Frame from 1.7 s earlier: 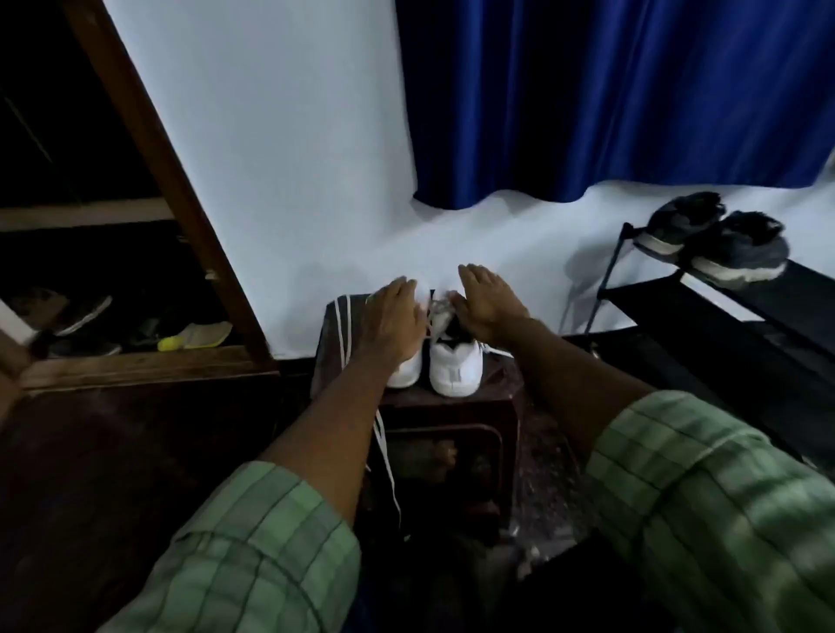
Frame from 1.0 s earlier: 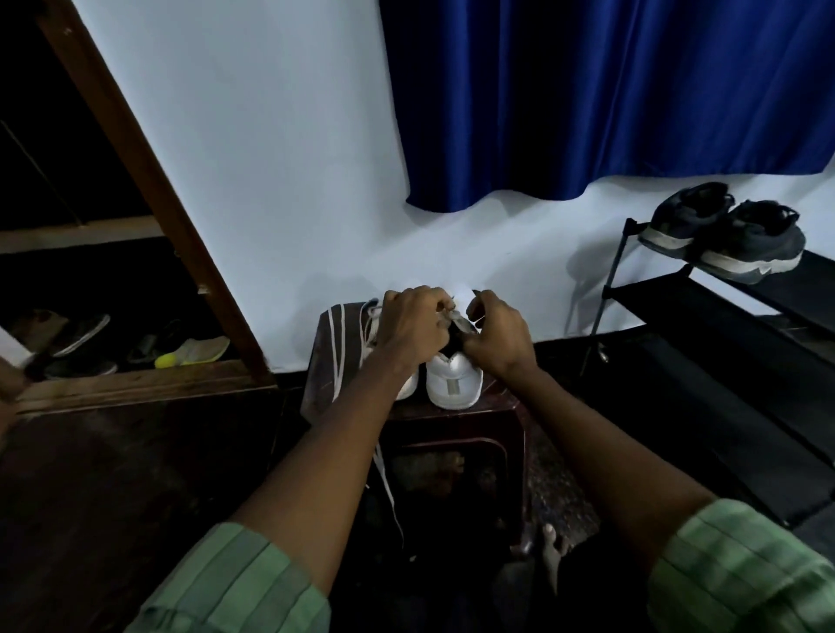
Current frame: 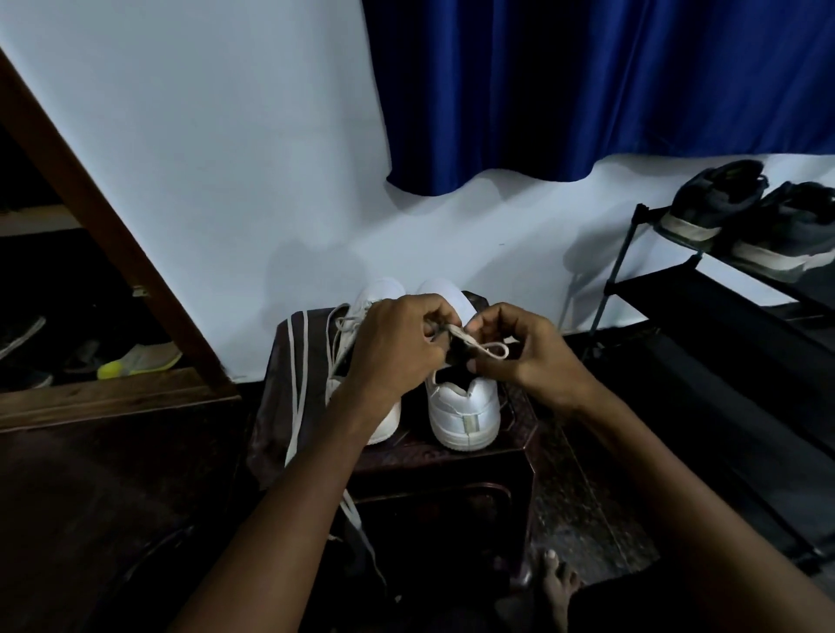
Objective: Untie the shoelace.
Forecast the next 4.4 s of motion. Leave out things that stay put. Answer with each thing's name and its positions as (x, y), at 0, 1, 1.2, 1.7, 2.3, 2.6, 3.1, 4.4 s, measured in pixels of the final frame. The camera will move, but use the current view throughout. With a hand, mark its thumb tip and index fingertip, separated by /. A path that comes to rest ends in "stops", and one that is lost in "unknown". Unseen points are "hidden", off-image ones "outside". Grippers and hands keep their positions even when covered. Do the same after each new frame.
white shoelace: (466, 338) (449, 328) (462, 322) (448, 325) (455, 326) (457, 328) (455, 329) (443, 321)
left hand: (447, 335)/(455, 323) (426, 322)/(439, 316) (431, 304)/(429, 317) (398, 283)/(391, 294) (419, 317)/(438, 311) (421, 319)/(440, 316) (431, 326)/(446, 313) (422, 263)/(430, 302)
right hand: (470, 365)/(470, 338) (465, 341)/(470, 356) (498, 305)/(488, 311) (489, 331)/(493, 336) (495, 319)/(492, 323) (489, 316)/(501, 326) (475, 315)/(498, 345) (520, 273)/(506, 303)

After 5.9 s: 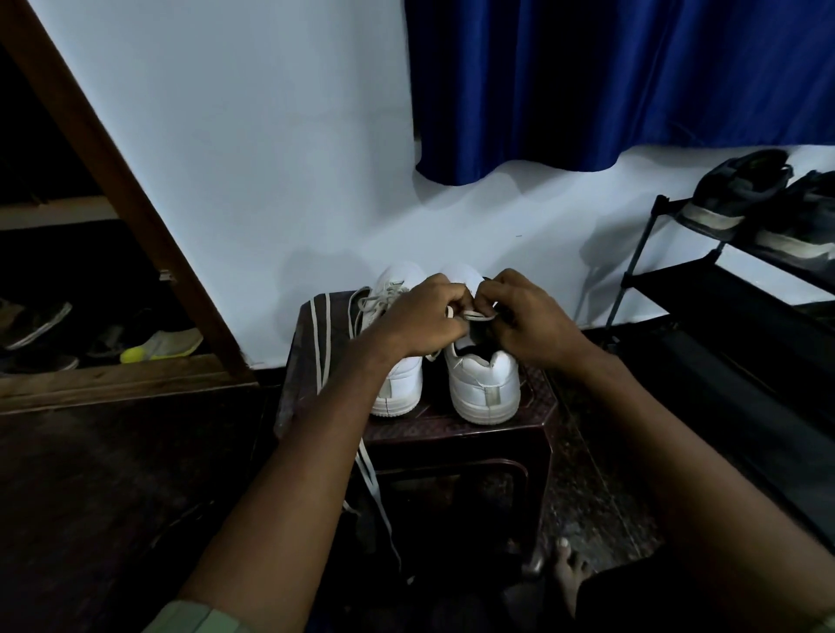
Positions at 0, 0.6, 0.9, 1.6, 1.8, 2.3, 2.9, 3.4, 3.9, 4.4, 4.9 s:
white shoelace: (475, 315) (471, 303) (471, 308) (473, 303) (465, 296) (469, 300) (474, 302) (477, 300) (465, 297) stops
left hand: (462, 327)/(468, 320) (433, 237)/(401, 274) (429, 299)/(436, 304) (484, 297)/(443, 323) (436, 246)/(444, 258) (439, 255)/(424, 260) (462, 315)/(468, 296) (492, 309)/(465, 297) (452, 232)/(449, 252) (480, 269)/(466, 278) (479, 288)/(443, 296)
right hand: (496, 327)/(491, 318) (529, 269)/(532, 283) (495, 291)/(542, 312) (498, 283)/(546, 317) (542, 241)/(533, 285) (485, 312)/(501, 315) (502, 323)/(490, 314) (493, 318)/(487, 315) (482, 303)/(487, 310) stops

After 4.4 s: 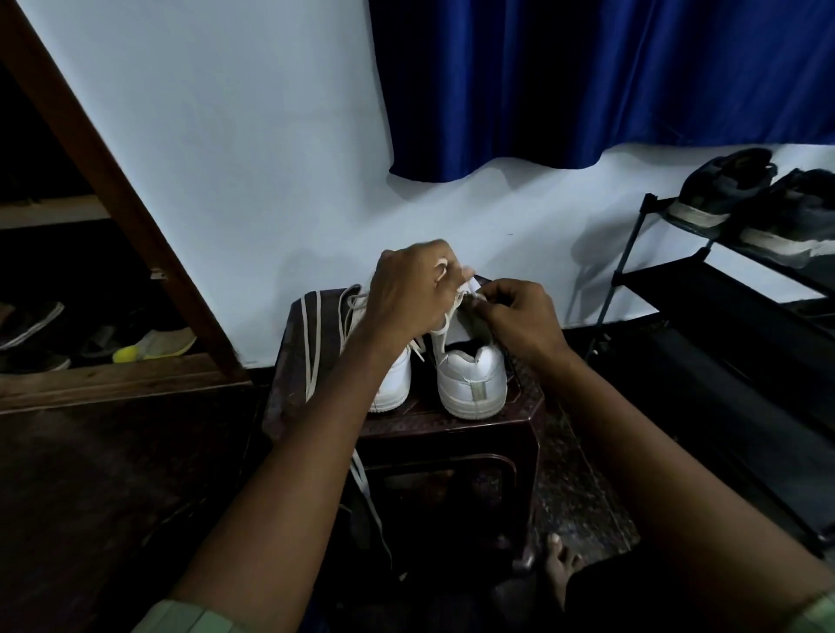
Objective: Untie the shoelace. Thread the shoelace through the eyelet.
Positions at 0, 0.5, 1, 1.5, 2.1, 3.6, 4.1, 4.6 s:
white shoelace: (463, 292) (457, 291) (444, 298) (463, 293) (453, 299) (450, 292) (451, 297) (477, 311)
left hand: (466, 265)/(453, 274) (466, 284)/(431, 292) (427, 279)/(405, 251) (454, 318)/(469, 286) (452, 321)/(456, 289) (445, 302)/(444, 274) (446, 311)/(444, 280) (442, 314)/(446, 285)
right hand: (471, 298)/(476, 307) (472, 299)/(475, 308) (473, 303)/(460, 292) (485, 292)/(477, 291) (464, 294)/(462, 306) (461, 289)/(458, 294) (459, 306)/(463, 306) (505, 254)/(509, 265)

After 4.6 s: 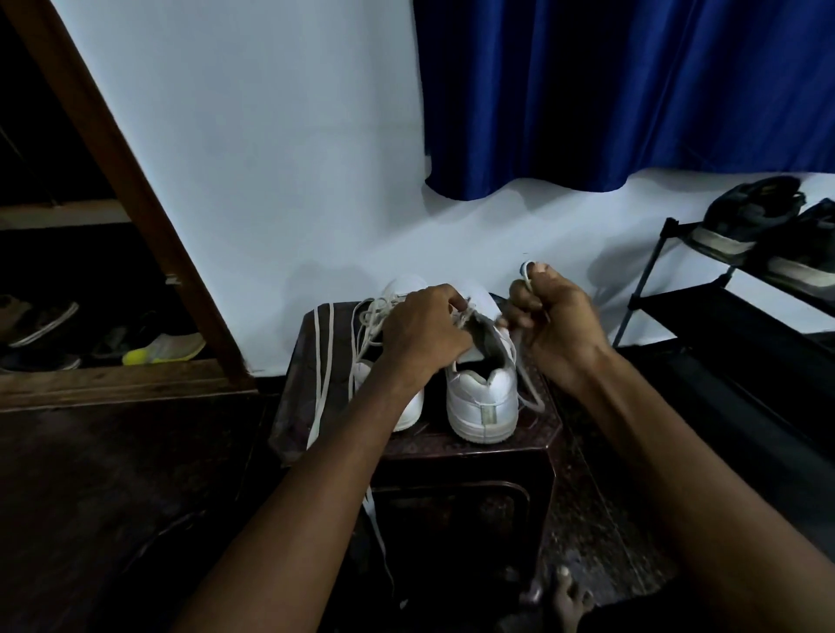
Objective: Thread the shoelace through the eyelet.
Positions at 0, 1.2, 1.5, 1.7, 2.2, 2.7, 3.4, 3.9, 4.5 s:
white shoelace: (496, 332) (479, 315) (473, 318) (478, 309) (488, 307) (489, 314) (490, 315) (542, 414) (479, 318)
left hand: (459, 333)/(464, 304) (460, 315)/(462, 303) (487, 323)/(477, 320) (458, 333)/(467, 314) (462, 328)/(464, 303) (456, 330)/(460, 305) (459, 329)/(461, 303) (462, 323)/(461, 303) (460, 327)/(475, 307)
right hand: (527, 274)/(532, 286) (492, 320)/(471, 309) (482, 328)/(471, 316) (490, 298)/(492, 314) (518, 264)/(524, 286) (528, 259)/(535, 274) (514, 276)/(512, 280) (474, 323)/(467, 324) (479, 323)/(482, 322)

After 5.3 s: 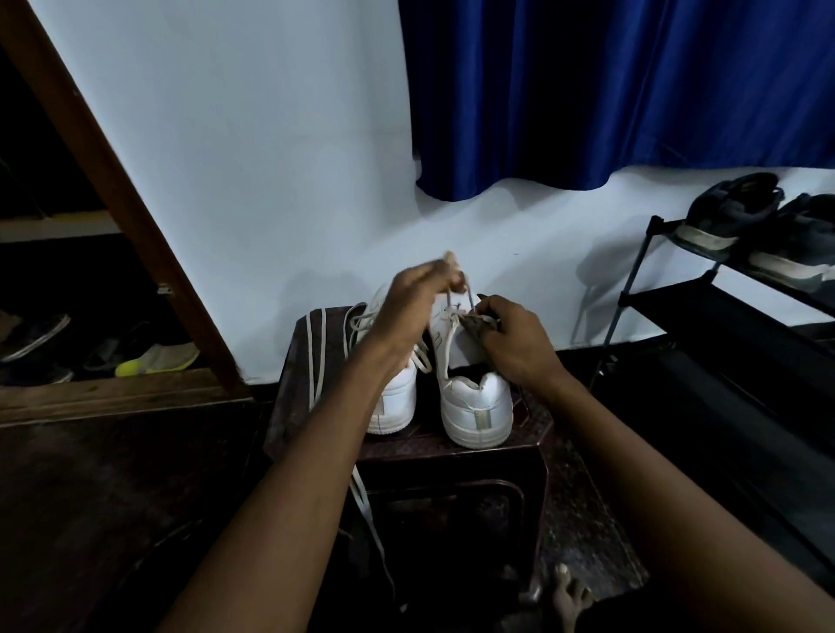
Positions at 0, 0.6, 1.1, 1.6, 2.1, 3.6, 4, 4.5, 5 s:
white shoelace: (463, 312) (468, 317) (442, 298) (470, 330) (469, 291) (456, 309) (450, 313) (452, 305) (471, 305)
left hand: (451, 261)/(465, 290) (465, 318)/(455, 300) (470, 271)/(426, 312) (473, 286)/(451, 317) (472, 278)/(459, 271) (437, 320)/(441, 313) (446, 318)/(446, 304) (452, 312)/(449, 285) (463, 307)/(450, 315)
right hand: (472, 322)/(475, 324) (482, 325)/(475, 322) (479, 322)/(464, 316) (476, 301)/(470, 296) (475, 284)/(472, 276) (491, 329)/(471, 310) (470, 323)/(459, 314) (457, 304)/(460, 319) (469, 312)/(473, 299)

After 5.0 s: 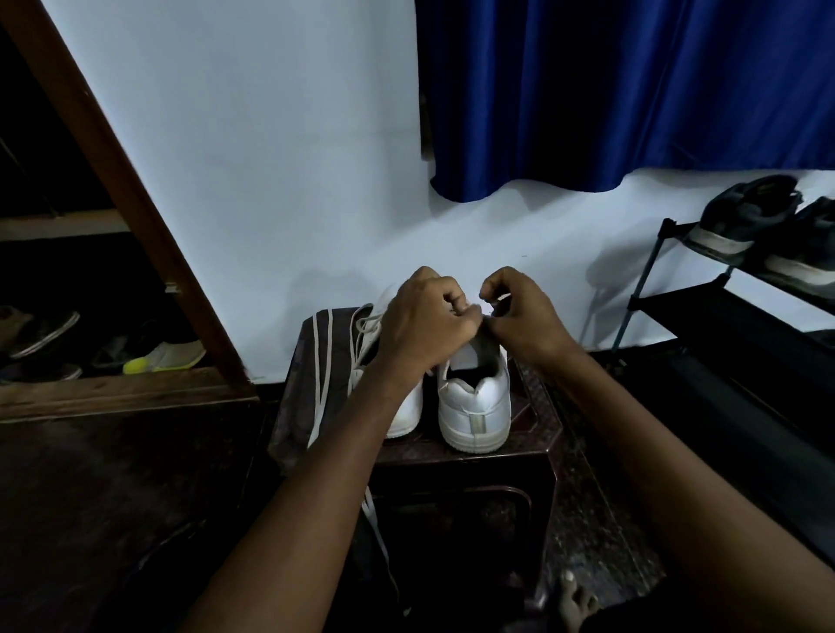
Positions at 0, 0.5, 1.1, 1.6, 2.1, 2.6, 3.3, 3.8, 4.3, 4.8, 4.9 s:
white shoelace: (480, 308) (462, 311) (449, 318) (472, 314) (471, 312) (450, 312) (442, 328) (457, 319) (484, 302) (486, 314) (472, 315)
left hand: (471, 311)/(459, 319) (466, 316)/(472, 305) (464, 272)/(442, 313) (471, 301)/(432, 284) (461, 301)/(453, 308) (431, 262)/(429, 261) (431, 295)/(392, 276) (464, 351)/(475, 297) (470, 344)/(480, 304) (476, 340)/(474, 296) (473, 340)/(474, 297)
right hand: (478, 316)/(482, 302) (482, 321)/(482, 328) (479, 318)/(480, 324) (487, 325)/(478, 325) (479, 315)/(481, 322) (481, 318)/(479, 322) (474, 330)/(466, 316) (474, 311)/(473, 329) (494, 266)/(506, 295) (489, 282)/(507, 299) (469, 315)/(488, 334)

